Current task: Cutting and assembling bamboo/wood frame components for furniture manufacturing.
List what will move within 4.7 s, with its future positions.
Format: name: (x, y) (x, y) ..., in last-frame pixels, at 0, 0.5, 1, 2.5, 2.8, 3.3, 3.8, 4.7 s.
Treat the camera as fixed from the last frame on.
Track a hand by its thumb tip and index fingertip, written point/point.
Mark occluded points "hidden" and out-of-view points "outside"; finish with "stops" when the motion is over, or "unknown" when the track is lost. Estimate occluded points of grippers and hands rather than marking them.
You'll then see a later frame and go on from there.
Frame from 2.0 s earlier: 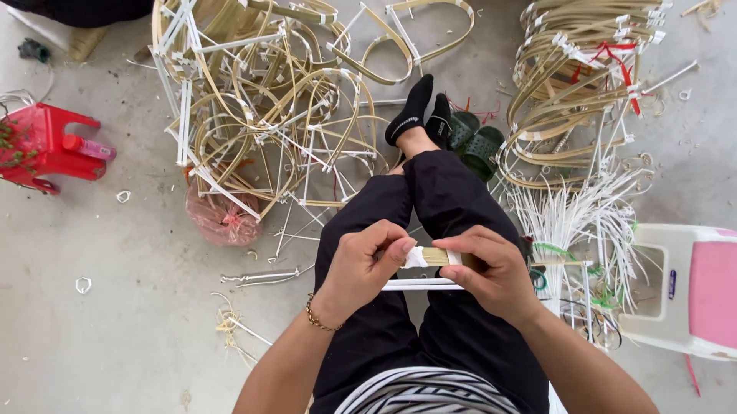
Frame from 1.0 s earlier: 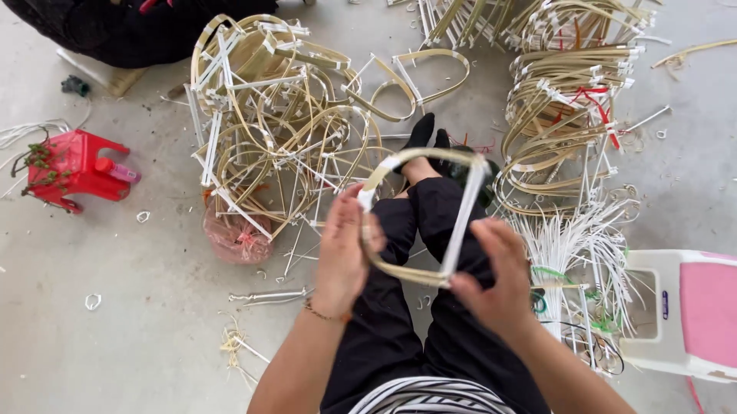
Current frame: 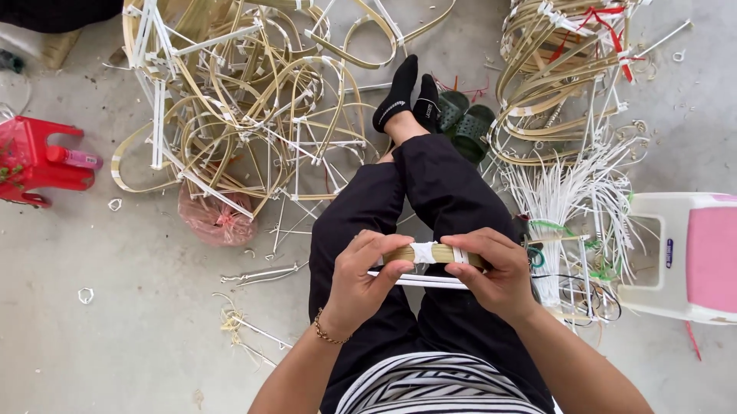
U-shaped bamboo frame with white crossbar: (426, 263) (420, 263) (176, 71) (175, 131) stops
U-shaped bamboo frame with white crossbar: hidden hidden hidden (439, 257) (422, 278) (426, 282) (398, 223) (430, 294)
left hand: (412, 265)/(407, 241) (384, 250)/(381, 234) (322, 202)/(294, 172) (404, 272)/(396, 225) (394, 271)/(394, 245) (395, 278)/(394, 257) (371, 263)/(366, 225) (418, 296)/(413, 267)
right hand: (448, 265)/(449, 239) (451, 260)/(449, 235) (525, 227)/(524, 218) (484, 268)/(461, 235) (452, 271)/(444, 244) (454, 283)/(456, 260) (438, 275)/(447, 240) (447, 288)/(441, 267)

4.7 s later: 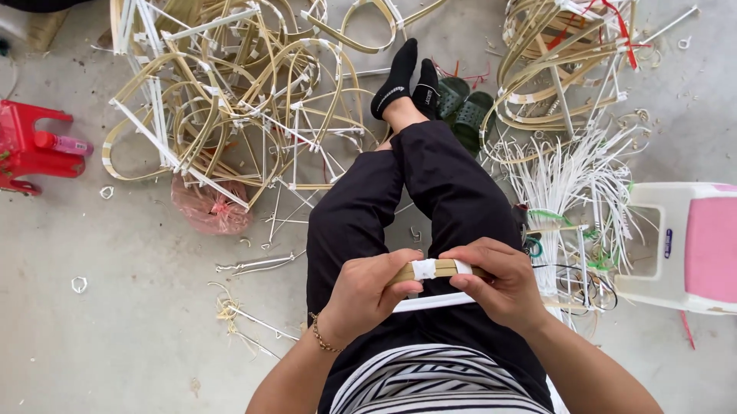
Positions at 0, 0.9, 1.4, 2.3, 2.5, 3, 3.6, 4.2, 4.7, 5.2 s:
U-shaped bamboo frame with white crossbar: (435, 284) (430, 279) (416, 262) (402, 278) (403, 281) (274, 290) (341, 309) (375, 364) (390, 370) (393, 372)
red-handled pruning shears: hidden hidden hidden hidden hidden (521, 251) (520, 257) (485, 266) (475, 293) (475, 294)
left hand: (424, 287)/(418, 257) (433, 387)/(426, 372) (363, 235)/(328, 193) (328, 216)/(331, 201) (335, 218)/(342, 202) (356, 218)/(373, 222) (399, 242)/(408, 253) (410, 269)/(419, 280) (411, 276)/(418, 287) (409, 286)/(410, 290)
right hand: (452, 278)/(446, 256) (515, 198)/(494, 191) (519, 218)/(502, 250) (451, 316)/(472, 297) (452, 318)/(474, 294) (560, 241)/(568, 232) (533, 278)/(538, 269) (494, 304)/(519, 241) (489, 341)/(475, 315) (483, 349)/(481, 333)

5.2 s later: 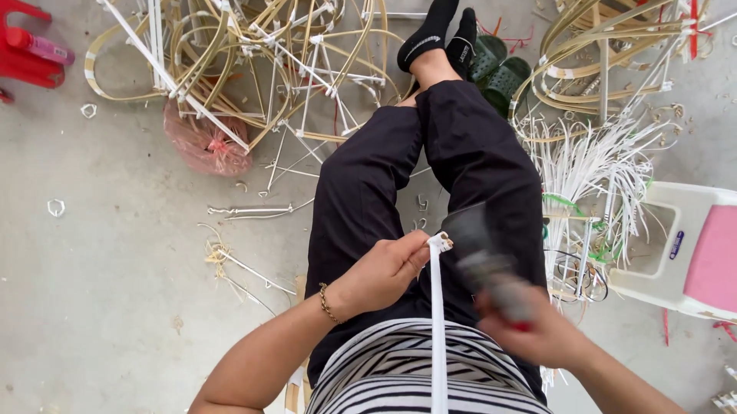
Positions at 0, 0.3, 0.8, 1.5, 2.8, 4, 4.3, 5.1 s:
U-shaped bamboo frame with white crossbar: (401, 339) (397, 338) (400, 340) (391, 331) (349, 321) (380, 327) (390, 335) (275, 65)
red-handled pruning shears: (489, 270) (464, 294) (485, 277) (470, 270) (505, 280) (492, 275) (487, 282) (489, 281)
left hand: (428, 255)/(427, 259) (429, 252)/(428, 257) (438, 246)/(433, 265) (430, 248)/(427, 262) (406, 228)/(419, 237) (429, 241)/(446, 231) (433, 242)/(448, 237) (203, 93)/(211, 95)
right hand: (491, 326)/(490, 310) (478, 324)/(483, 303) (497, 333)/(480, 255) (480, 300)/(473, 259) (531, 289)/(529, 249) (500, 326)/(488, 254) (494, 334)/(479, 258) (516, 319)/(507, 258)

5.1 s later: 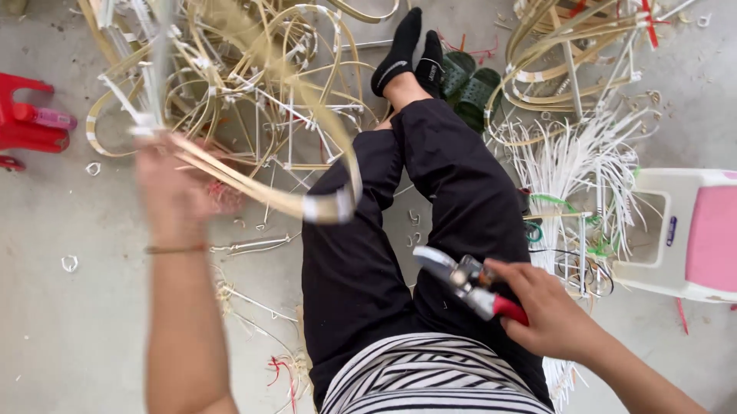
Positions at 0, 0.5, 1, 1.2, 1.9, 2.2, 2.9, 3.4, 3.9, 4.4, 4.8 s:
U-shaped bamboo frame with white crossbar: (248, 109) (316, 42) stops
U-shaped bamboo frame with white crossbar: (541, 92) (541, 92) (531, 99) (523, 124) (435, 216) (438, 230) (418, 257) (404, 266) (412, 305) (388, 290) (391, 297)
left hand: (181, 144)/(189, 144) (370, 202)/(349, 172) (367, 200)/(351, 181) (384, 187)/(374, 173) (347, 211)/(366, 230) (347, 216)/(368, 223) (333, 188)/(336, 172) (321, 190)/(339, 180) (446, 239)/(461, 209) (418, 203)/(435, 190) (422, 221)/(443, 210)
right hand: (504, 322)/(486, 263) (506, 196)/(498, 187) (492, 156)/(493, 141) (526, 166)/(536, 129) (500, 222)/(481, 213) (512, 219)/(494, 225) (467, 297)/(457, 286) (441, 320)/(440, 309) (441, 254)/(430, 249) (433, 228)/(441, 198) (430, 213)/(443, 185)

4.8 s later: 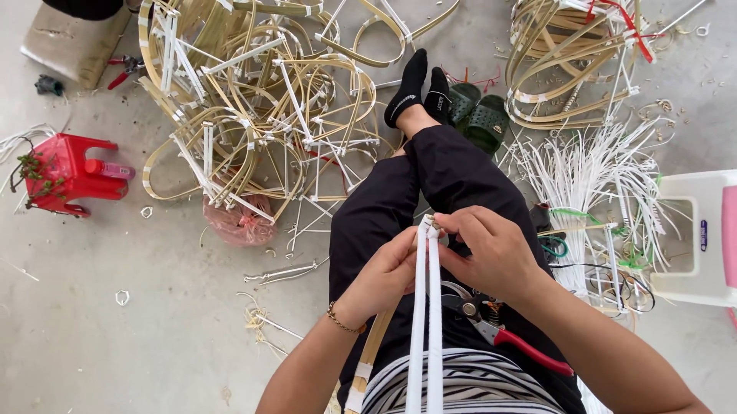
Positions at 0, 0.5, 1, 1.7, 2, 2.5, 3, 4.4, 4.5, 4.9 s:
U-shaped bamboo frame with white crossbar: (405, 328) (391, 303) (381, 305) (285, 65) (285, 65) (285, 65) (285, 65) hidden hidden hidden
U-shaped bamboo frame with white crossbar: hidden hidden hidden hidden hidden (559, 109) (529, 107) (422, 287) (422, 293) (414, 299)
red-handled pruning shears: (489, 322) (489, 322) (489, 322) (490, 323) (573, 238) (538, 222) (538, 222) hidden hidden hidden
bunch of bamboo frames: hidden hidden hidden (568, 79) (568, 79) (568, 79) (571, 108) (519, 159) stops
left hand: (427, 251)/(446, 239) (365, 228)/(373, 207) (352, 248)/(361, 227) (383, 235)/(357, 208) (386, 236)/(363, 211) (387, 235)/(365, 214) (387, 242)/(367, 220) (336, 254)/(351, 284) (334, 257)/(350, 288) (338, 252)/(347, 236)
right hand: (432, 243)/(441, 216) (441, 227)/(435, 218) (429, 250)/(433, 278) (521, 339)/(513, 313) (590, 258)/(593, 247) (505, 160)/(527, 145) (498, 144)/(501, 149) (509, 233)/(491, 244) (512, 244)/(501, 260) (500, 286)/(495, 297)

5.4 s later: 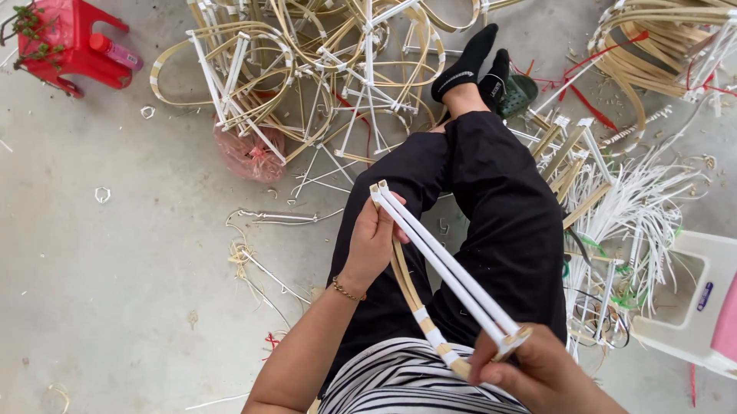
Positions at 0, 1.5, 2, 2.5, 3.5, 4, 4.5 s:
U-shaped bamboo frame with white crossbar: (438, 290) (456, 318) (441, 343) (432, 342) (430, 349) (301, 40) outside
red-handled pruning shears: hidden (620, 298) (566, 297) (513, 305) (507, 297) (508, 339) (532, 349)
left hand: (389, 204)/(404, 205) (479, 246)/(491, 251) (472, 264)/(480, 267) (464, 264)/(475, 269) (463, 265)/(463, 283) (250, 99)/(265, 100) (435, 207)/(431, 183)
right hand: (486, 370)/(485, 370) (604, 333)/(576, 314) (533, 350)/(534, 337) (510, 353)/(502, 326) (517, 339)/(502, 285) (542, 384)/(517, 332) (578, 398)/(554, 348)

